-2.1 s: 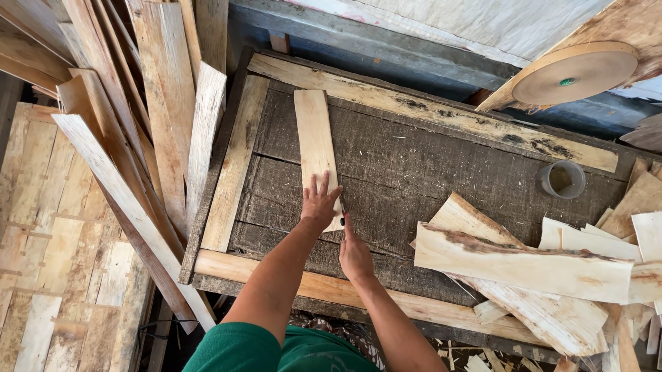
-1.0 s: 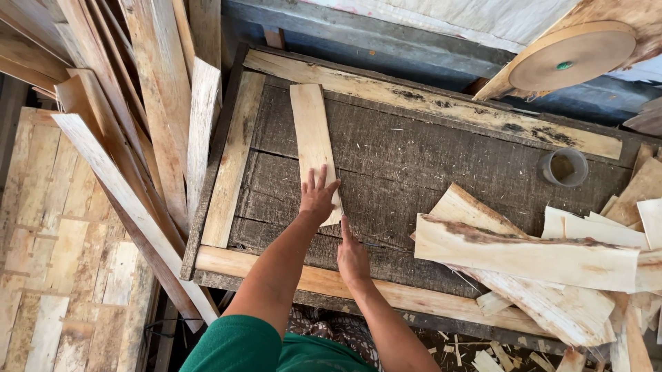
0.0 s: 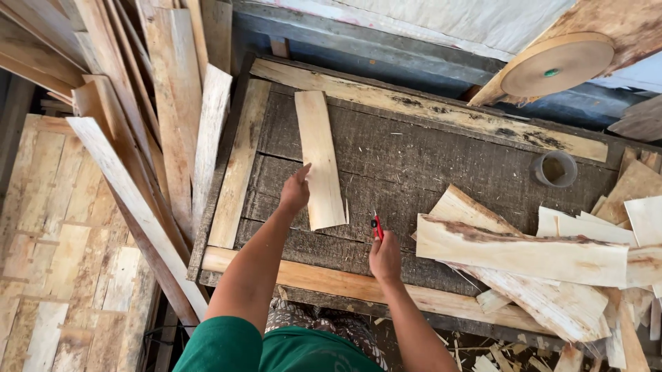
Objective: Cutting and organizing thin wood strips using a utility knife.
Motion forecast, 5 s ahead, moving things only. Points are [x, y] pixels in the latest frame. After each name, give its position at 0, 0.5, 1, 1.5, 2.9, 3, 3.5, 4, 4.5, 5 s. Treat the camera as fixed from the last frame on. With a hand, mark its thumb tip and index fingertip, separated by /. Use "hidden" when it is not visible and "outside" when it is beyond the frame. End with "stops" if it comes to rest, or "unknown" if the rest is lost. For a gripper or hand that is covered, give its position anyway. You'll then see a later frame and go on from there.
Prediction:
short pale wood strip: [320, 158] [316, 159] [318, 152] [317, 146] [330, 161] [343, 166] [332, 182] stops
red utility knife: [378, 228] [381, 234] [381, 234] [381, 234] [398, 223] [402, 217] [377, 212] [362, 215] [358, 212] [360, 197]
short wood sliver: [346, 212] [348, 209] [351, 176] [373, 67] hidden hidden hidden hidden hidden hidden
left hand: [305, 182]/[309, 164] [298, 188]/[298, 174] [316, 159]/[323, 147] [325, 168]/[336, 150] [358, 161]/[357, 159] [359, 145]/[358, 143] [331, 170]/[320, 140] [334, 174]/[333, 149] [334, 170]/[335, 147] [329, 174]/[332, 143]
right hand: [378, 236]/[381, 235] [342, 207]/[348, 203] [351, 170]/[353, 171] [382, 77]/[382, 73] [394, 219]/[396, 221] [399, 212]/[402, 213] [371, 207]/[378, 206] [355, 214]/[361, 209] [351, 211]/[361, 205] [353, 194]/[362, 187]

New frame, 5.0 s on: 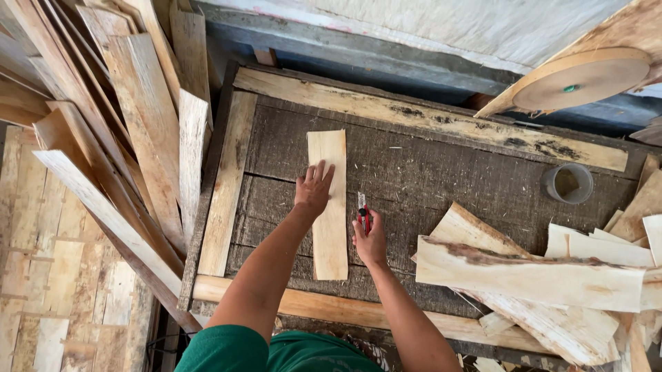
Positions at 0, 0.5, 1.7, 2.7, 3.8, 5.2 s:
red utility knife: [363, 218] [348, 162] [339, 147] [338, 154] [338, 173] [340, 211]
left hand: [329, 197]/[332, 164] [329, 193]/[332, 159] [324, 187]/[332, 158] [324, 189]/[332, 159] [328, 191]/[331, 158] [319, 187]/[332, 158]
right hand: [355, 221]/[365, 212] [348, 172]/[357, 149] [336, 158]/[345, 135] [340, 170]/[345, 143] [341, 190]/[345, 163] [343, 227]/[349, 202]

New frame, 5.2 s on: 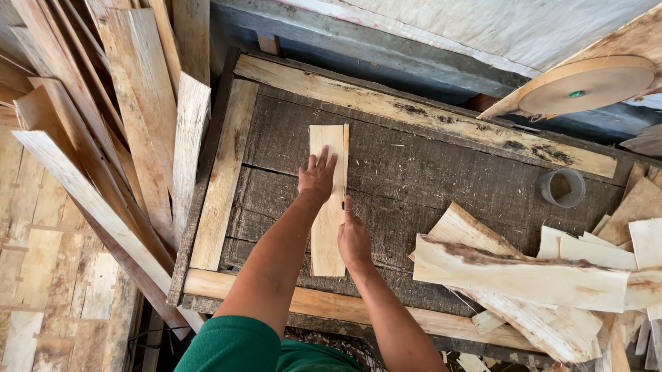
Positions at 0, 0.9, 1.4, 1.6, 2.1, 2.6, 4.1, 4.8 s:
short pale wood strip: [328, 198] [331, 197] [329, 200] [328, 198] [330, 197] [329, 199] [335, 198] [345, 183]
red utility knife: [343, 206] [346, 220] [344, 228] [344, 234] [345, 250] [349, 271] [388, 249] [388, 249]
long thin wood sliver: hidden hidden hidden hidden hidden hidden [363, 163] [386, 110]
left hand: [321, 181]/[335, 153] [319, 197]/[345, 174] [326, 211]/[344, 188] [326, 209]/[343, 187] [330, 215]/[345, 187] [329, 215]/[344, 190] [333, 196]/[312, 178] [336, 172]/[339, 175]
right hand: [345, 222]/[352, 196] [347, 238]/[355, 212] [345, 247]/[353, 220] [344, 253]/[352, 225] [346, 269]/[354, 242] [348, 293]/[358, 266] [357, 183]/[358, 183] [383, 111]/[381, 112]

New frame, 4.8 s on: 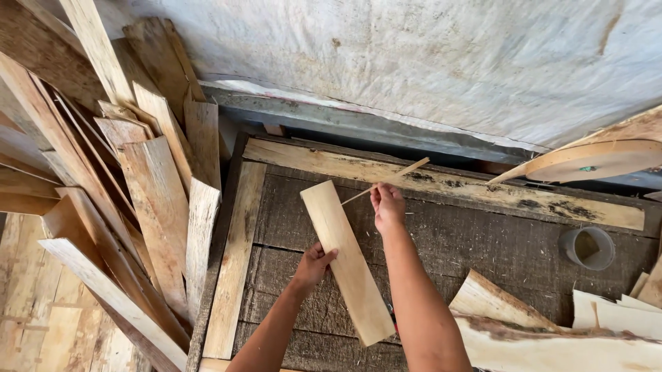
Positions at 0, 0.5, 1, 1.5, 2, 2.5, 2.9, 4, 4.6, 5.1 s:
short pale wood strip: [345, 261] [330, 233] [341, 212] [338, 199] [338, 196] [337, 195] stops
left hand: [336, 251]/[339, 252] [320, 234]/[326, 235] [316, 232]/[311, 235] [321, 225]/[312, 201] [323, 223]/[310, 197] [324, 222]/[309, 195] [325, 222]/[308, 194] [324, 219]/[308, 192] [311, 200]/[303, 187] [309, 197]/[298, 166]
right hand: [381, 183]/[379, 184] [340, 233]/[348, 209] [346, 237]/[347, 205] [344, 218]/[352, 189] [373, 222]/[405, 207] stops

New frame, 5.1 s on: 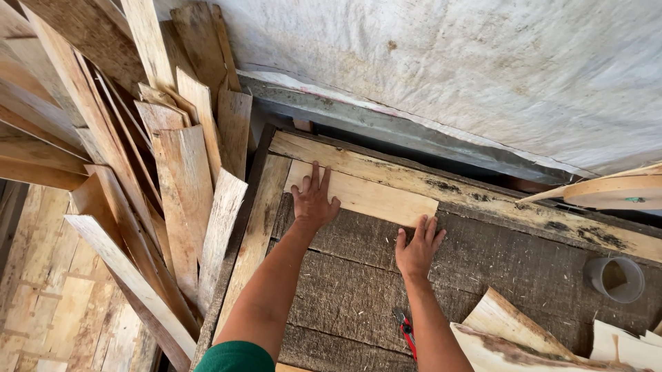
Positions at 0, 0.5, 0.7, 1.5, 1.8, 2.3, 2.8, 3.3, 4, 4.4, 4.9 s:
left hand: [334, 200]/[325, 166] [339, 193]/[326, 165] [340, 195]/[320, 163] [339, 193]/[325, 165] [341, 193]/[325, 165] [351, 203]/[323, 164] [352, 203]/[325, 164] [350, 205]/[326, 179] [338, 224]/[327, 193] [337, 237]/[326, 206] [337, 278]/[326, 244]
right hand: [400, 230]/[426, 216] [399, 229]/[426, 214] [399, 230]/[426, 214] [404, 229]/[425, 214] [403, 229]/[426, 215] [402, 229]/[426, 214] [402, 230]/[427, 215] [399, 234]/[424, 216] [396, 238]/[426, 218] [397, 241]/[429, 220] [389, 277]/[417, 257]

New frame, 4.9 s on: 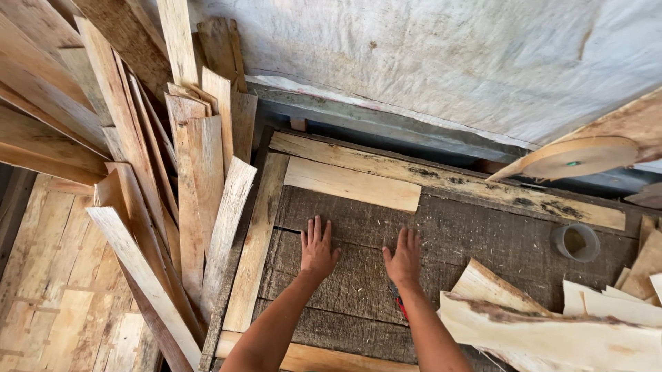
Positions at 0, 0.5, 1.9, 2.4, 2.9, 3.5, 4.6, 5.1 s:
red utility knife: [401, 306] [401, 306] [514, 350] [533, 360] [456, 307] [403, 252] [395, 234] [398, 238]
long wood sheet with bark edge: [553, 333] [553, 333] [540, 331] [520, 317] [423, 279] [377, 266] [367, 249] [366, 253]
left hand: [338, 249]/[326, 220] [341, 299]/[337, 263] [481, 334]/[474, 312] [476, 351]/[468, 344] [435, 309]/[427, 301] [364, 289]/[356, 293] [359, 260]/[353, 239] [351, 265]/[348, 243]
right hand: [384, 246]/[407, 226] [363, 297]/[377, 275] [537, 357]/[532, 366] [548, 365]/[552, 363] [466, 328]/[463, 317] [415, 270]/[409, 261] [405, 241]/[398, 235] [404, 247]/[399, 243]

